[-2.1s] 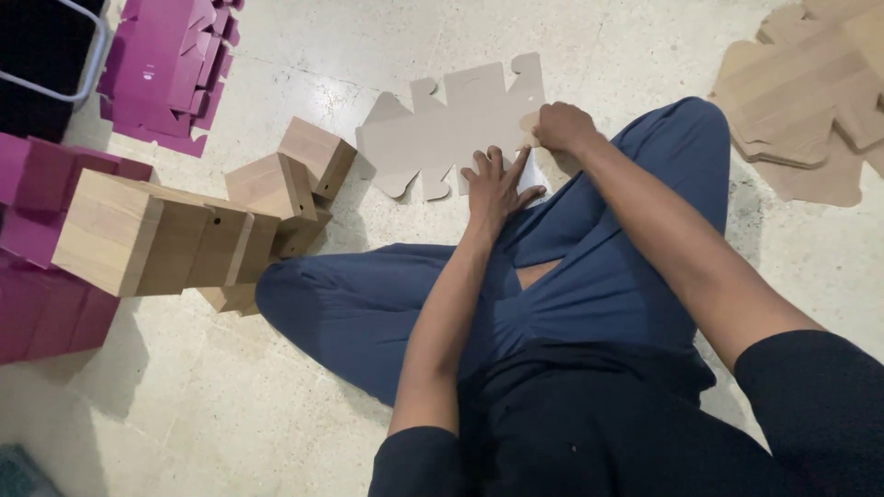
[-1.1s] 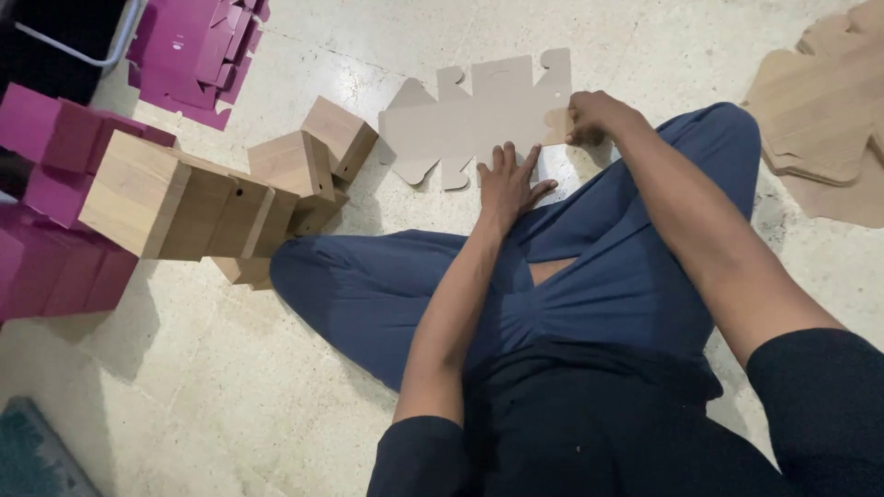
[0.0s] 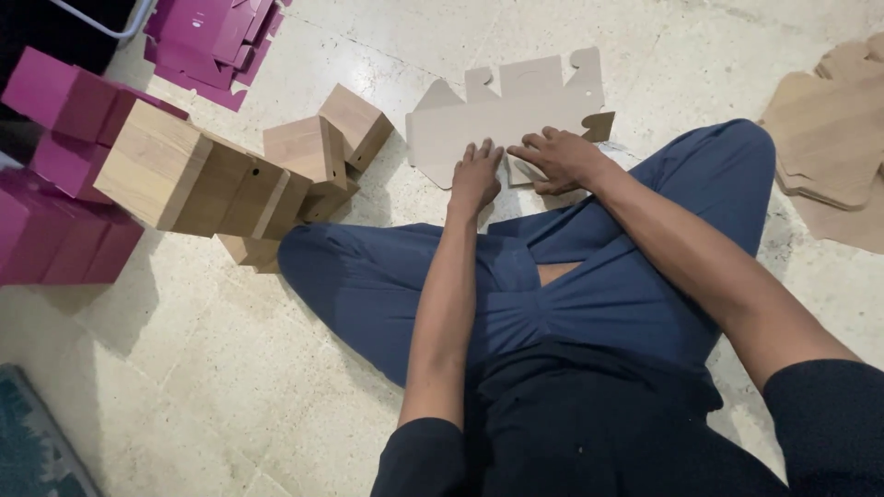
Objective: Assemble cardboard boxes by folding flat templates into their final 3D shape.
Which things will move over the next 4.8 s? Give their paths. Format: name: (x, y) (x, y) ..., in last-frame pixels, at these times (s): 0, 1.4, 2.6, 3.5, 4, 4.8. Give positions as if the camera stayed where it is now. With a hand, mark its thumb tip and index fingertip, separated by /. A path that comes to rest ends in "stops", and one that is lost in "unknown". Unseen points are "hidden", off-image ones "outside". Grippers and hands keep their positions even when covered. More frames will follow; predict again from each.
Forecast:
brown cardboard box template: (507, 121) (506, 120) (530, 109) (536, 103) stops
left hand: (488, 181)/(502, 150) (504, 173)/(522, 143) (483, 173)/(491, 124) (483, 174)/(487, 120) (500, 173)/(514, 148) (493, 176)/(512, 145)
right hand: (536, 184)/(512, 150) (564, 179)/(550, 143) (534, 144)/(533, 148) (536, 140)/(536, 126) (524, 188)/(517, 157) (545, 173)/(543, 160)

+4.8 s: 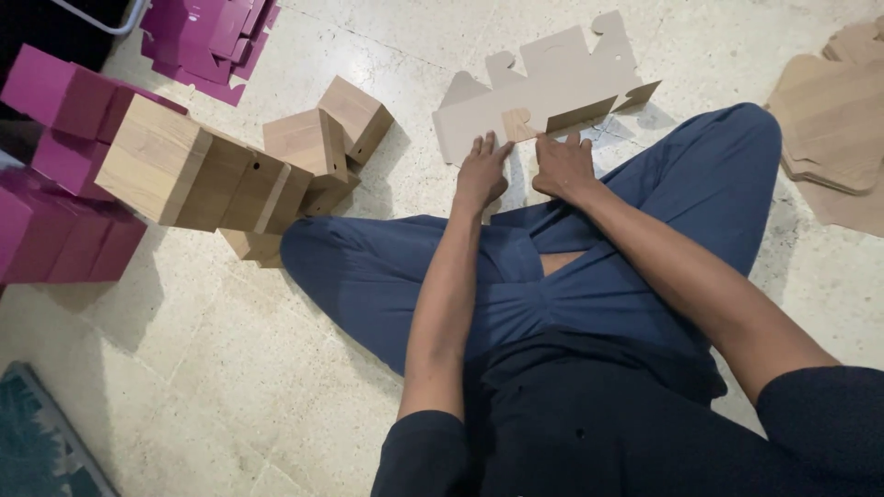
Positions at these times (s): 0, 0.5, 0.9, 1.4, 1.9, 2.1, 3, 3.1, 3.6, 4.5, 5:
brown cardboard box template: (536, 99) (558, 77) (561, 84) (557, 79) (552, 79) (552, 77) (484, 78) stops
left hand: (494, 175)/(512, 144) (485, 171)/(501, 146) (474, 175)/(494, 145) (480, 173)/(491, 136) (510, 171)/(502, 157) (506, 168)/(499, 157) (485, 176)/(500, 146) (484, 186)/(496, 154) (515, 184)/(494, 156) (509, 167)/(492, 151) (489, 176)/(486, 153)
right hand: (547, 172)/(545, 159) (538, 160)/(541, 160) (532, 179)/(515, 159) (532, 188)/(509, 146) (528, 174)/(509, 145) (536, 170)/(522, 139) (551, 144)/(528, 122) (540, 143)/(506, 126) (535, 171)/(525, 145) (524, 160)/(532, 140) (543, 156)/(533, 138)

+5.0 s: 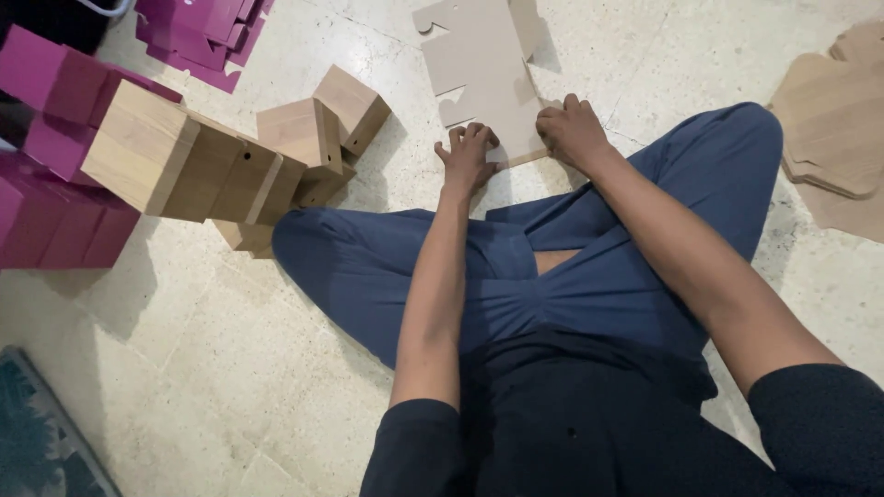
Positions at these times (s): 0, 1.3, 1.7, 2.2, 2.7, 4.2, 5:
brown cardboard box template: (492, 64) (523, 84) (517, 111) (505, 119) (507, 123) (508, 116) (513, 111)
left hand: (497, 168)/(494, 144) (510, 156)/(507, 123) (502, 158)/(502, 148) (517, 170)/(530, 140) (535, 157)/(564, 131) (484, 167)/(492, 129) (490, 160)/(525, 132)
right hand: (552, 148)/(543, 131) (579, 141)/(578, 103) (594, 161)/(571, 114) (580, 123)/(581, 118) (580, 117)/(593, 88) (536, 177)/(519, 139) (548, 122)/(541, 96)

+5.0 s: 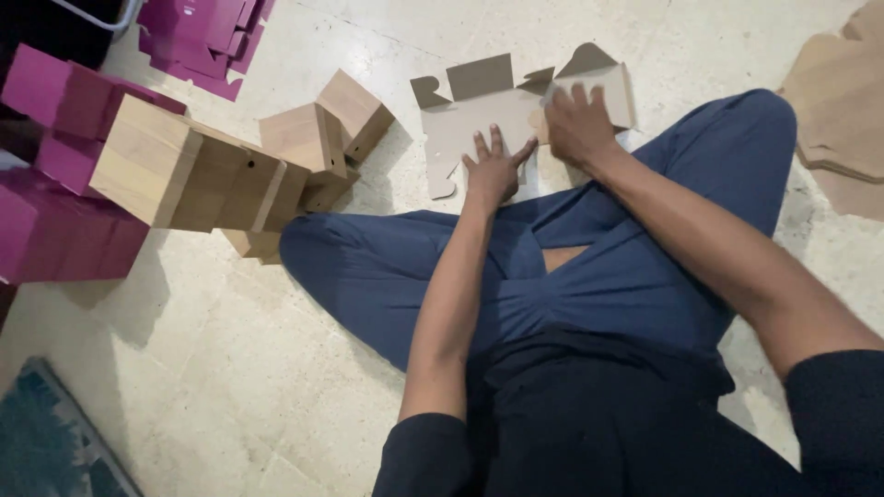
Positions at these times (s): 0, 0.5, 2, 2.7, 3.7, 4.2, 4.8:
brown cardboard box template: (522, 116) (522, 115) (563, 102) (565, 97) (564, 93) (565, 92) (566, 75)
left hand: (500, 168)/(535, 138) (509, 170)/(534, 138) (486, 168)/(499, 133) (484, 166)/(500, 112) (506, 162)/(518, 142) (498, 167)/(507, 146) (470, 162)/(483, 134)
right hand: (559, 126)/(551, 99) (554, 183)/(551, 167) (539, 180)/(502, 151) (539, 128)/(537, 97) (537, 183)/(535, 155) (556, 166)/(561, 141) (567, 148)/(561, 122)

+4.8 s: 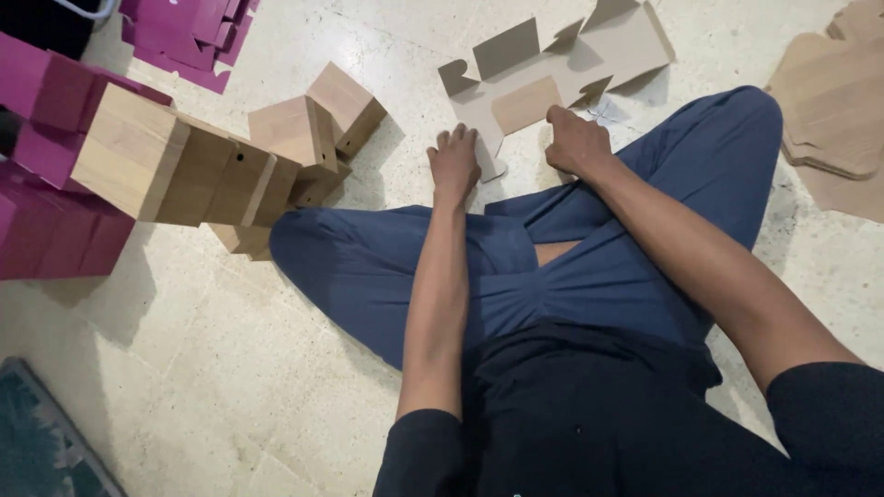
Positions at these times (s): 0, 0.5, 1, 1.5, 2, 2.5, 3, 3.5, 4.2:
brown cardboard box template: (558, 76) (565, 59) (546, 50) (537, 44) (533, 46) (534, 48) (537, 54) (541, 64) (503, 87)
left hand: (462, 162)/(475, 133) (493, 167)/(506, 134) (504, 168)/(513, 136) (491, 167)/(496, 115) (510, 174)/(523, 157) (512, 172)/(525, 158) (512, 177)/(516, 167) (528, 162)/(539, 124) (484, 140)/(479, 141)
right hand: (559, 148)/(553, 122) (551, 153)/(561, 161) (549, 140)/(556, 141) (546, 146)/(530, 133) (552, 145)/(536, 134) (557, 146)/(550, 138) (568, 135)/(553, 123) (556, 113)/(577, 103) (530, 122)/(529, 93)

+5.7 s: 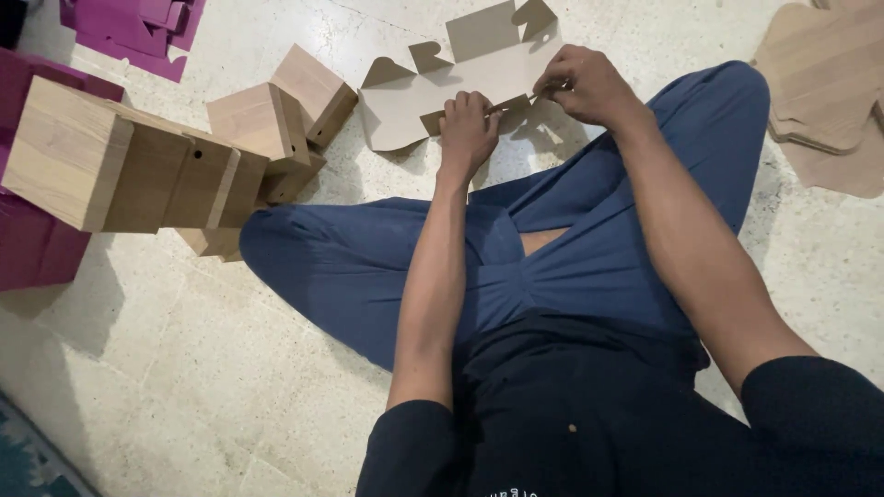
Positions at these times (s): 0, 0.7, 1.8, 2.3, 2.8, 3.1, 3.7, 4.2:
brown cardboard box template: (463, 88) (451, 92) (463, 94) (482, 124) (482, 131) stops
left hand: (498, 113)/(485, 112) (494, 107)/(492, 106) (499, 124)/(505, 133) (499, 90)/(523, 61) (499, 81)/(516, 77) (490, 100)/(516, 93) (516, 101)/(518, 101) (512, 89)/(522, 91)
right hand: (544, 94)/(536, 90) (531, 87)/(519, 84) (536, 67)/(548, 20) (577, 98)/(550, 88) (572, 99)/(556, 95) (587, 66)/(595, 69) (556, 81)/(550, 85) (563, 62)/(555, 68)

